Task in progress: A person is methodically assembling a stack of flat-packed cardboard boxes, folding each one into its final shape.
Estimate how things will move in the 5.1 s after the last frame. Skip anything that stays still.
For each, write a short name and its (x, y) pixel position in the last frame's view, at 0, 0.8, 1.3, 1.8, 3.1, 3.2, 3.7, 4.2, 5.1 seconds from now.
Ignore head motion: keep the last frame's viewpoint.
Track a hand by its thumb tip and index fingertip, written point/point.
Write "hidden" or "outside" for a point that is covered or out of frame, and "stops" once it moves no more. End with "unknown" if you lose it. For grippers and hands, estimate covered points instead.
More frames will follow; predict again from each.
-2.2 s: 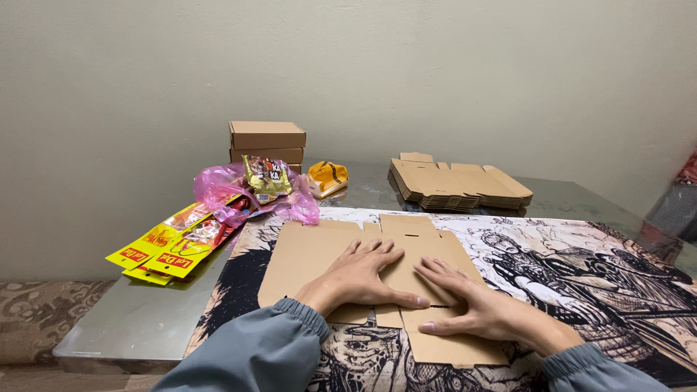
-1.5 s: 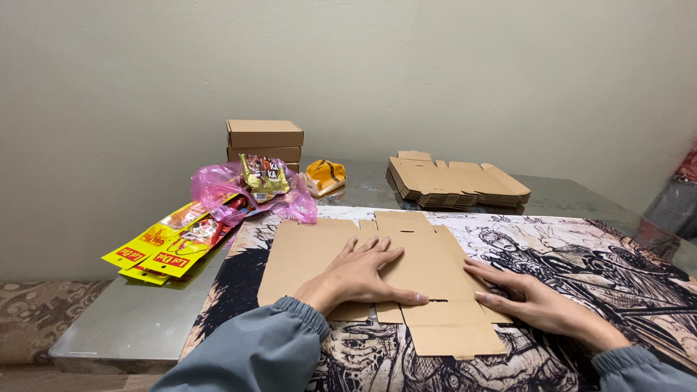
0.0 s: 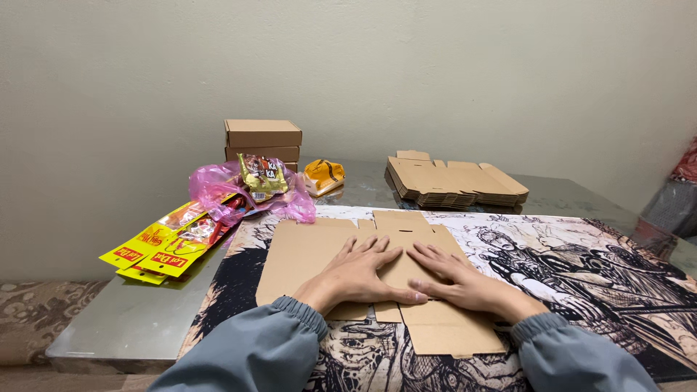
left hand: (425, 300)/(402, 248) (440, 318)/(418, 261) (441, 291)/(415, 250) (428, 264)/(408, 241) unknown
right hand: (413, 285)/(410, 248) (425, 242)/(432, 249) (423, 237)/(431, 229) (430, 245)/(436, 255) (422, 234)/(426, 236) (423, 233)/(427, 233) (423, 232)/(426, 233) (423, 232)/(426, 238) (421, 233)/(423, 229)

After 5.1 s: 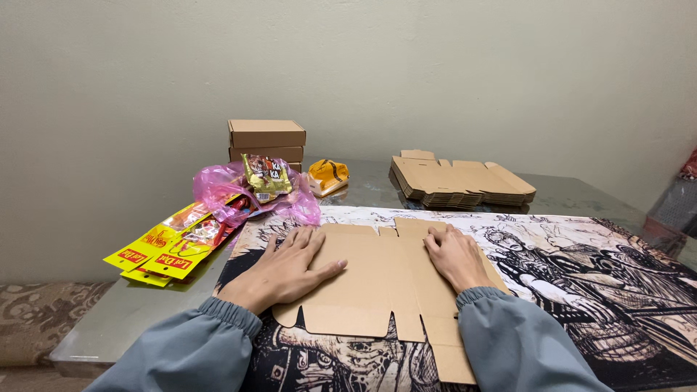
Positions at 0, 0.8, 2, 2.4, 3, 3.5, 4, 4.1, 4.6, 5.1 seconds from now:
right hand: (429, 233)/(430, 229) (416, 228)/(415, 233) (419, 230)/(416, 229) (416, 228)/(414, 229) (422, 234)/(422, 238) (408, 233)/(403, 231) (400, 226)/(402, 240) (403, 230)/(402, 240) (430, 235)/(445, 254) (423, 235)/(436, 250)

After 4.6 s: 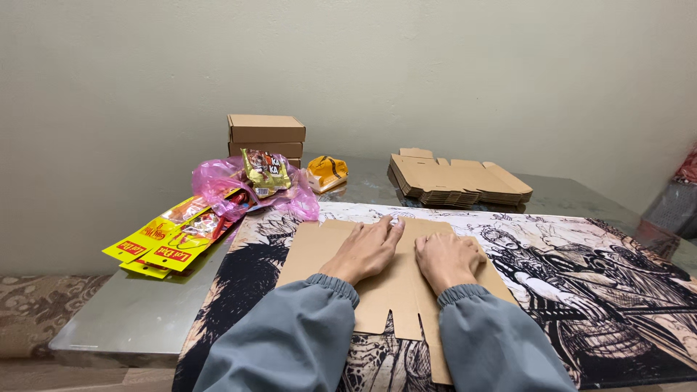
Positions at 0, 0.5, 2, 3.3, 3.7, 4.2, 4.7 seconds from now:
left hand: (400, 221)/(390, 219) (405, 228)/(397, 221) (412, 230)/(405, 224) (408, 224)/(400, 224) (408, 226)/(401, 224) (409, 224)/(401, 225) (412, 230)/(401, 226)
right hand: (426, 234)/(441, 253) (419, 234)/(432, 249) (420, 234)/(425, 236) (429, 238)/(442, 253) (432, 239)/(444, 251) (429, 238)/(438, 257) (407, 235)/(413, 261)

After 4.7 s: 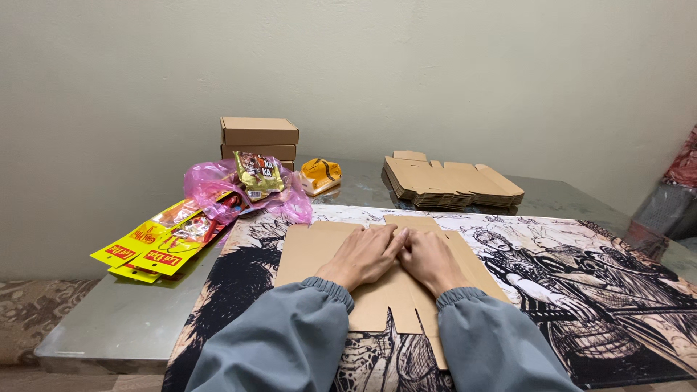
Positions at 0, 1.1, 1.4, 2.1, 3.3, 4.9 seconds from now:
flat cardboard box blank: (388, 278) (388, 276) (408, 278) (402, 246) stops
left hand: (405, 231)/(395, 227) (337, 221)/(335, 221) (351, 230)/(349, 227) (370, 226)/(364, 224) (378, 302)/(380, 291) unknown
right hand: (401, 236)/(407, 262) (381, 244)/(376, 234) (406, 244)/(394, 235) (362, 246)/(370, 251) (389, 232)/(372, 196) (332, 224)/(323, 212)

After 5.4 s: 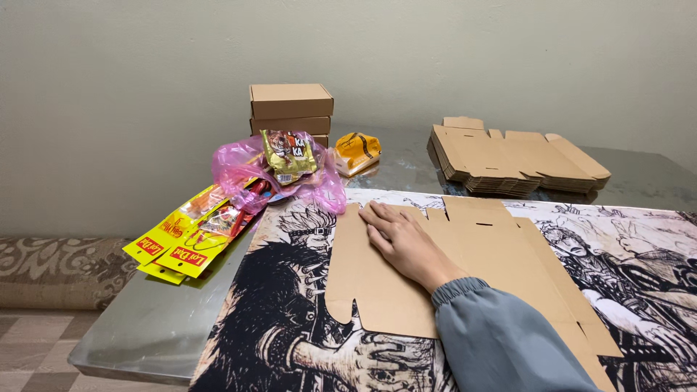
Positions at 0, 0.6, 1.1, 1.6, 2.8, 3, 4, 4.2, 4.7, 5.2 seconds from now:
right hand: (368, 228)/(359, 212) (370, 228)/(358, 214) (372, 240)/(372, 240) (363, 254)/(363, 252) (381, 301)/(383, 246) (407, 306)/(412, 237) (440, 306)/(445, 244) (446, 315)/(449, 247) (429, 315)/(440, 251) (459, 327)/(448, 267)

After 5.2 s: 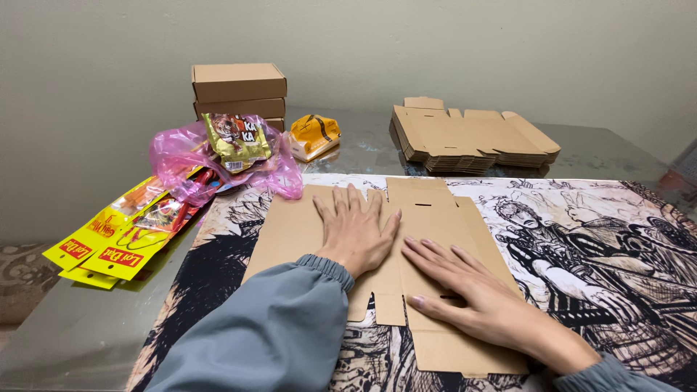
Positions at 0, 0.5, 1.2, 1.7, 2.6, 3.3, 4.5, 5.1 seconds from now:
flat cardboard box blank: (392, 254) (392, 254) (392, 254) (392, 254) (392, 254) (392, 254) (392, 254) (428, 223)
left hand: (399, 213)/(378, 189) (399, 220)/(395, 196) (401, 222)/(396, 201) (401, 222)/(397, 200) (400, 221)/(395, 202) (345, 222)/(339, 198) (263, 227)/(278, 215) (172, 164)/(239, 169)
right hand: (413, 306)/(401, 247) (419, 329)/(409, 248) (459, 299)/(447, 242) (462, 254)/(454, 221) (432, 212)/(439, 197) (457, 231)/(458, 210) (516, 269)/(503, 259) (557, 282)/(544, 233)

